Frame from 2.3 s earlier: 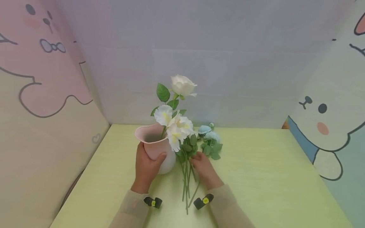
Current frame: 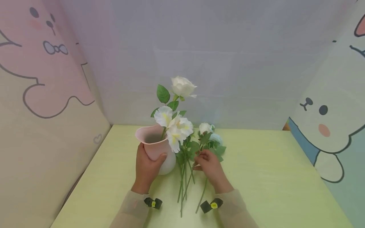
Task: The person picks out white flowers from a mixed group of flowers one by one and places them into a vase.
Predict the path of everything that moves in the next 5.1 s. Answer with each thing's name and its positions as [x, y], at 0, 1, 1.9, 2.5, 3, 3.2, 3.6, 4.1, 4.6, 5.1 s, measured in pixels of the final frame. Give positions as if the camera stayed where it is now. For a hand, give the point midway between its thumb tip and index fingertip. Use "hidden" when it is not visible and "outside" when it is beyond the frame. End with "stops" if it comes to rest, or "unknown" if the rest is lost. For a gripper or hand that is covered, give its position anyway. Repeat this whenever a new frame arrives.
single white rose with dark leaves: [204, 136] [211, 133] [221, 134] [235, 121] [228, 115] [224, 112] [221, 108] [210, 105] [212, 104] [196, 104]
right hand: [195, 156] [197, 154] [198, 151] [201, 136] [192, 131] [188, 129] [187, 123] [183, 122] [184, 120] [175, 120]

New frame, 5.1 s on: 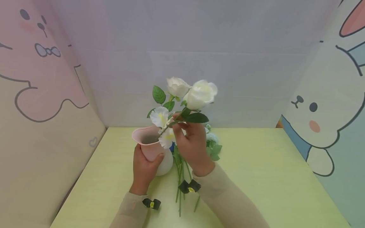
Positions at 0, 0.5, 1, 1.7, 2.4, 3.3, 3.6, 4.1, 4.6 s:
single white rose with dark leaves: [192, 104] [175, 104] [159, 109] [150, 111] [140, 134] stops
right hand: [172, 120] [164, 122] [159, 125] [157, 130] [158, 130] [185, 136] [189, 141] [186, 143] [184, 144]

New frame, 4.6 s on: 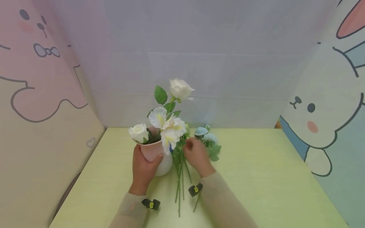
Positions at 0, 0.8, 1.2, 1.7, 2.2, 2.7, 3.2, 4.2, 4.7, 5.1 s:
right hand: [183, 144] [180, 147] [180, 148] [180, 149] [180, 150] [179, 151] [180, 150] [184, 150] [187, 147] [190, 143]

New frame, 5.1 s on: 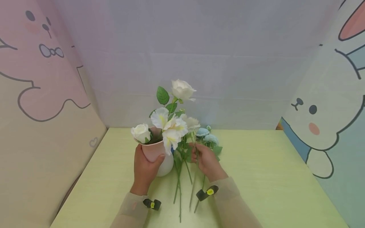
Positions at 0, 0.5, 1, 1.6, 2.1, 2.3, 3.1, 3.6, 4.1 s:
white multi-bloom flower stem with bud: [193, 129] [199, 122] [205, 119] [211, 117] [224, 120] [226, 123] [240, 118] [243, 117] [245, 115]
right hand: [192, 143] [195, 141] [197, 139] [199, 134] [204, 136] [205, 134] [216, 123] [220, 119] [222, 117]

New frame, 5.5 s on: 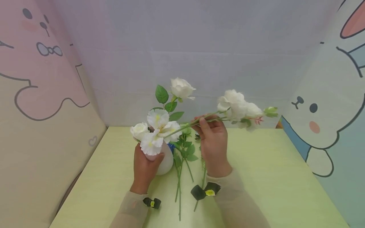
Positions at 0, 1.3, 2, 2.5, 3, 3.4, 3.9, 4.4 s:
white multi-bloom flower stem with bud: [229, 112] [213, 99] [193, 102] [186, 109] [183, 114] [185, 115] [189, 112] [186, 108]
right hand: [201, 119] [187, 111] [171, 119] [167, 127] [165, 128] [170, 126] [175, 123] [178, 119]

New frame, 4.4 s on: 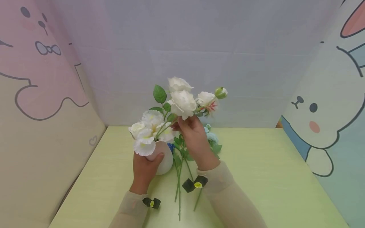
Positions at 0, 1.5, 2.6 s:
white multi-bloom flower stem with bud: [185, 108] [164, 123] hidden
right hand: [177, 118] [166, 136] unknown

